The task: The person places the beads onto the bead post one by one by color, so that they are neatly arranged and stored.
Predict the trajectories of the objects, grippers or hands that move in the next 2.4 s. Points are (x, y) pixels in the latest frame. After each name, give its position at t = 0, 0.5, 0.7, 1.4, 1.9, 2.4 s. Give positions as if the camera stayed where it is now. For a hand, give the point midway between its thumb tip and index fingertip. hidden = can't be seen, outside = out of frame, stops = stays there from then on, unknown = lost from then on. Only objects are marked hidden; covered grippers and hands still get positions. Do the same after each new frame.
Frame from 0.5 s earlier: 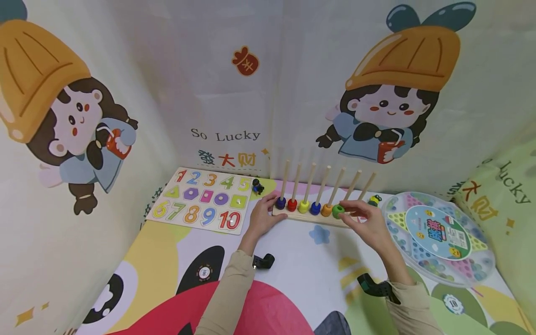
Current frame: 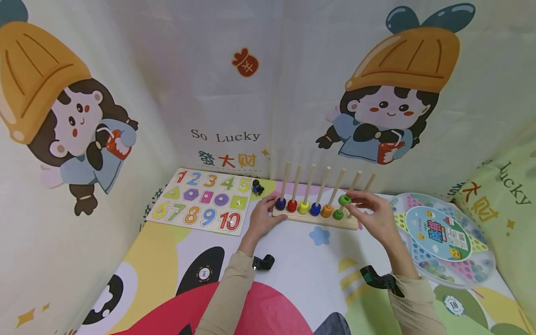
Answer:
green wooden bead: (345, 200) (351, 188) (355, 182) (359, 170) (341, 202) (341, 202)
right hand: (349, 202) (356, 189) (361, 182) (366, 169) (366, 169) (366, 174)

